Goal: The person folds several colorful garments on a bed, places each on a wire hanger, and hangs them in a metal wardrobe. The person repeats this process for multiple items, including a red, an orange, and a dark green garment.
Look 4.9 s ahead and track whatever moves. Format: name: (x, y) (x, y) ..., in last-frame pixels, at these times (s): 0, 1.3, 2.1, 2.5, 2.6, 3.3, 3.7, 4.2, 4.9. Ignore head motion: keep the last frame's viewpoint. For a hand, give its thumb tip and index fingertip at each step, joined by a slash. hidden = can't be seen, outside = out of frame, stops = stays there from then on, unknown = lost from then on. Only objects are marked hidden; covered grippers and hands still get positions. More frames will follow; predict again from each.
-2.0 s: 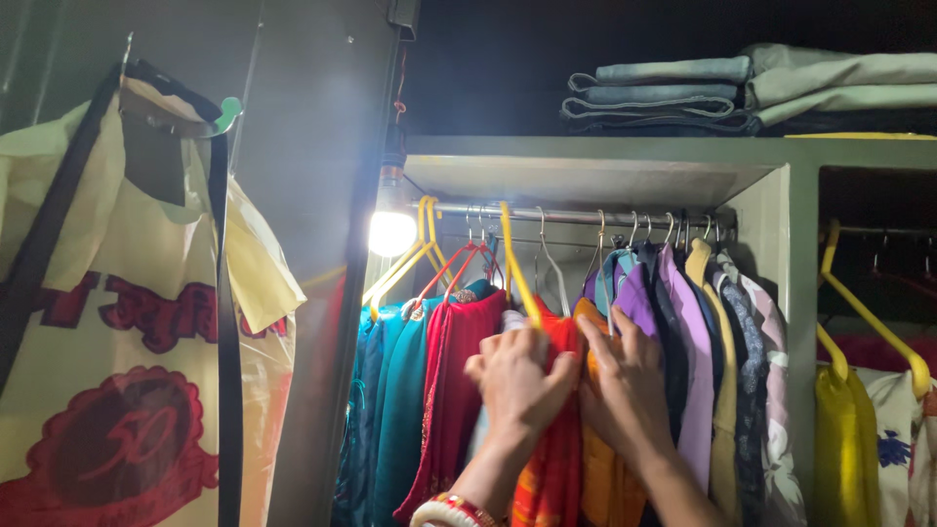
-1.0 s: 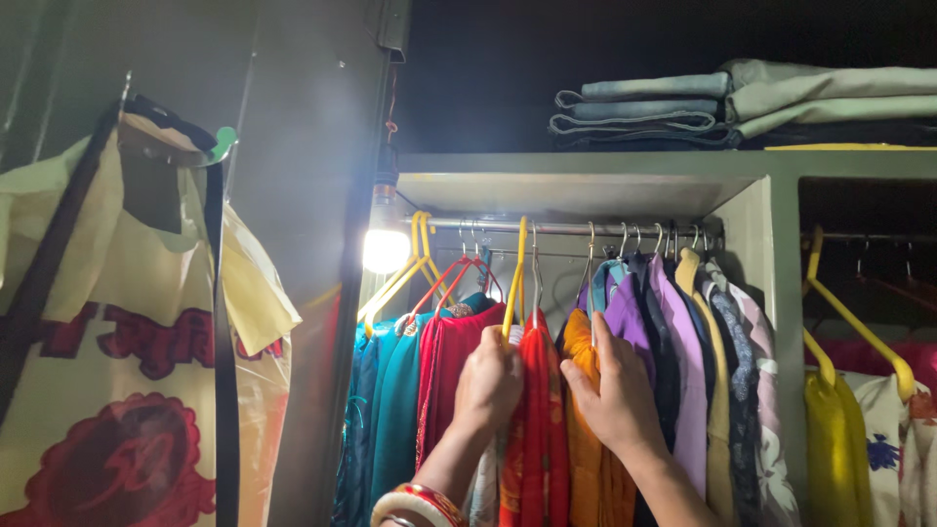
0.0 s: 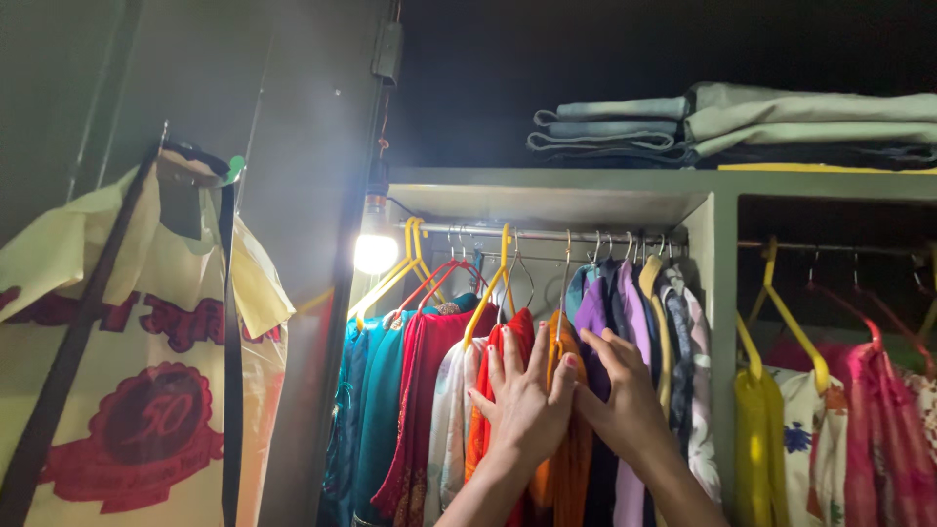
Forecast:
left hand: (573, 361)/(539, 323) outside unknown
right hand: (574, 384)/(588, 329) outside unknown

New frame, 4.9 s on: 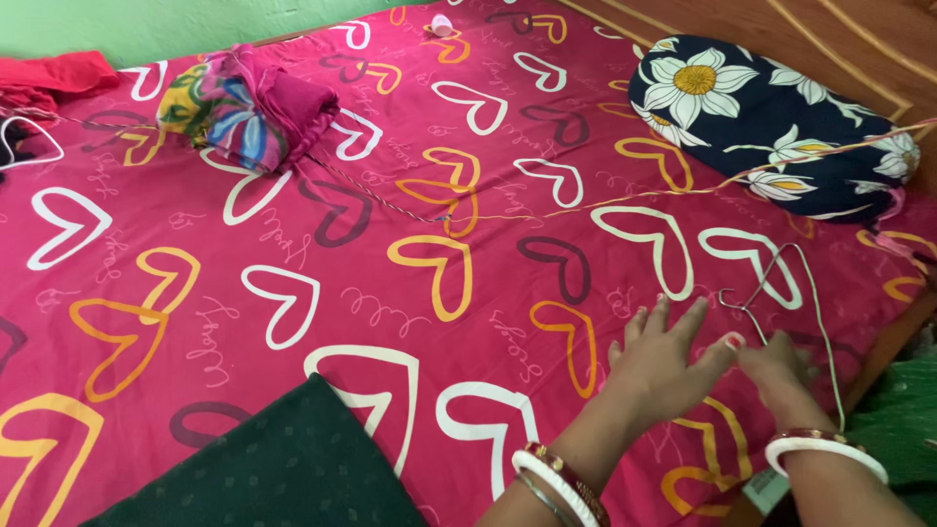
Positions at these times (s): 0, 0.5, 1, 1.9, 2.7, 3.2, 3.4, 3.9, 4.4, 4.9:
wire hanger: (794, 319) (770, 340) (656, 309) (411, 384) outside outside outside outside outside outside
dark green saree with gold border: (278, 476) (278, 476) (278, 476) (278, 476) (278, 476) (278, 476) outside outside outside outside
left hand: (739, 346)/(700, 297) (689, 342)/(663, 308) (624, 352)/(604, 317) (290, 515)/(259, 378) outside outside outside outside outside outside
right hand: (726, 348)/(778, 330) (697, 381)/(737, 364) (641, 378)/(657, 370) (470, 316)/(446, 334) (331, 440)/(356, 364) (347, 475)/(383, 408) (314, 498)/(350, 447) outside outside outside

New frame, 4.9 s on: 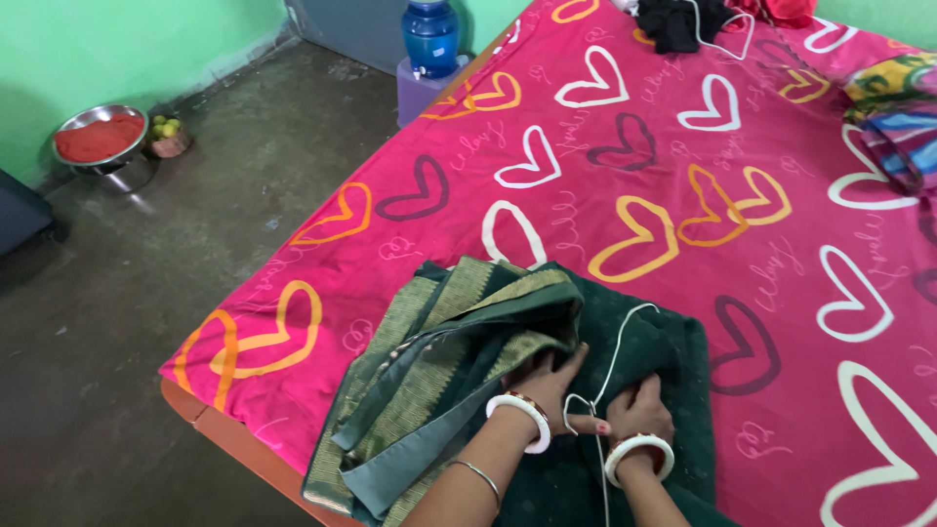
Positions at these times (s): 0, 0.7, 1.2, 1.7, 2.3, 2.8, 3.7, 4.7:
wire hanger: (600, 410) (599, 401) (715, 433) (625, 413) (641, 415) (767, 450) (721, 460) (721, 460)
dark green saree with gold border: (505, 403) (516, 388) (513, 394) (510, 397) (506, 398) (500, 398) (516, 385) (499, 373)
left hand: (609, 441)/(584, 341) (603, 410)/(590, 390) (642, 397)/(628, 349) (611, 440)/(609, 363) (629, 434)/(617, 346) (536, 380)/(550, 329) (539, 481)/(570, 476) (409, 375)/(434, 361)
right hand: (631, 383)/(640, 378) (618, 380)/(648, 362) (699, 371)/(640, 362) (667, 405)/(648, 383) (696, 368)/(655, 366) (755, 429)/(723, 395) (529, 329)/(573, 303) (458, 286)/(463, 261)

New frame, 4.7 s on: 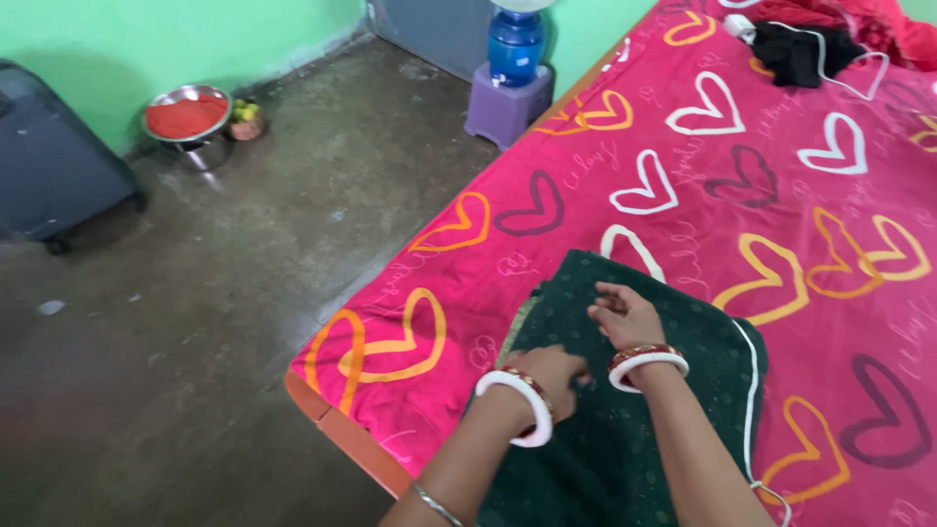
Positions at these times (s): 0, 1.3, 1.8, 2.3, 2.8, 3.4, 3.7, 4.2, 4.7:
wire hanger: (750, 461) (783, 512) outside (819, 523) (829, 520) (881, 497) (906, 467) outside hidden
dark green saree with gold border: (615, 403) (608, 423) (608, 438) (609, 436) (609, 436) (609, 436) (612, 430) (607, 396) outside
left hand: (559, 401)/(580, 388) (678, 439)/(657, 382) (675, 446)/(659, 391) (743, 465)/(715, 415) outside/(811, 520) outside/(864, 516) outside/(908, 495) outside unknown
right hand: (595, 309)/(598, 284) (774, 461)/(774, 411) (814, 502)/(823, 453) (844, 483)/(821, 463) (838, 493)/(820, 468) (844, 488)/(891, 425) (883, 462)/(855, 422) outside unknown

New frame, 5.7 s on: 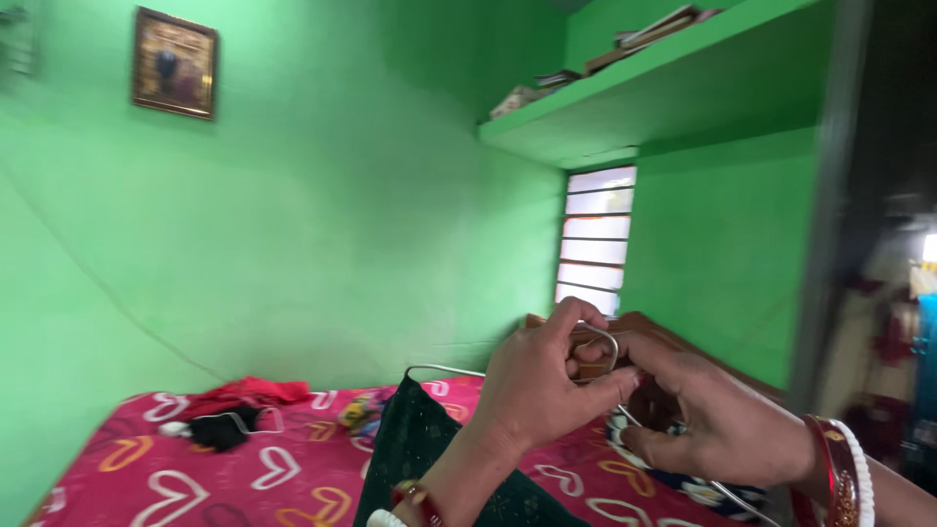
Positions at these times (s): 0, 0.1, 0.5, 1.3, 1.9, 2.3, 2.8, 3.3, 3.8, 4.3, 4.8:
wire hanger: (612, 395) (698, 414) outside outside outside hidden hidden hidden hidden hidden hidden
dark green saree with gold border: (417, 461) (494, 473) outside outside outside outside hidden outside hidden hidden hidden
left hand: (636, 378)/(599, 326) (716, 397)/(673, 315) outside unknown
right hand: (634, 438)/(583, 345) (716, 465)/(659, 368) outside outside outside unknown

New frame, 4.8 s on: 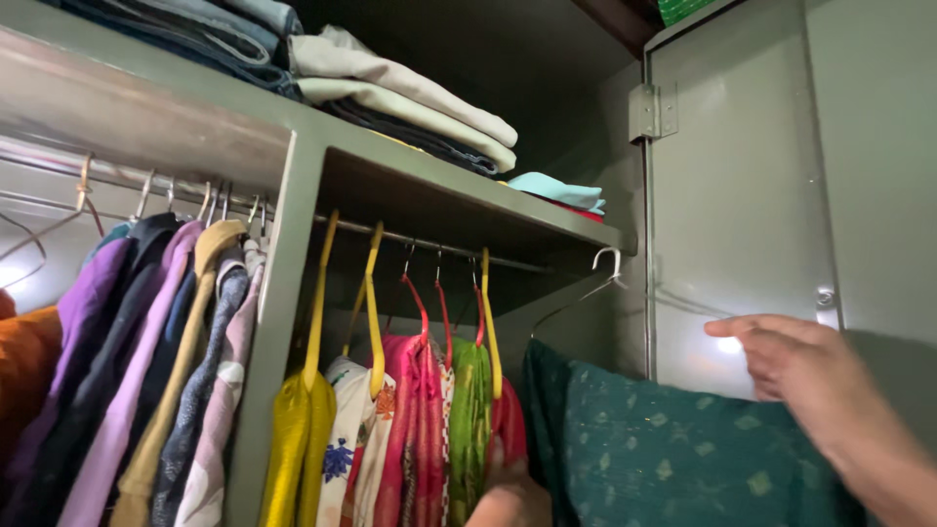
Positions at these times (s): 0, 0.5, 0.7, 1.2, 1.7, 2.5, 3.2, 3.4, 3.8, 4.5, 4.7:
wire hanger: (615, 290) (579, 294) (570, 287) (541, 279) (528, 289) (540, 289) (577, 293) stops
dark green saree with gold border: (681, 446) (626, 433) (602, 410) (567, 399) (562, 399) (579, 396) (638, 386) stops
dark red garment on yellow hanger: (507, 425) (537, 446) (534, 422) (525, 415) (525, 415) (525, 415) (551, 425) (560, 423) (559, 414) (623, 430) (623, 430)
lime green garment on red hanger: (468, 425) (515, 466) (504, 439) (492, 441) (498, 435) (496, 439) (522, 433) (530, 430) (529, 431) (542, 416) (551, 403)
left hand: (540, 514)/(527, 498) (564, 404)/(545, 370) (526, 398)/(519, 333) (505, 407)/(485, 366) (505, 410)/(484, 373) (500, 409)/(492, 361) (523, 396)/(515, 332) (535, 369)/(506, 303) (532, 380)/(509, 306) (516, 384)/(512, 313) (499, 405)/(494, 349)
right hand: (746, 332)/(718, 333) (641, 330)/(624, 331) (619, 316)/(605, 317) (572, 296)/(568, 296) (554, 307)/(550, 309) (567, 309)/(567, 313) (524, 380)/(523, 355) (544, 362)/(537, 330) (568, 348)/(566, 343) (530, 347)/(524, 332) (561, 343)/(552, 332)

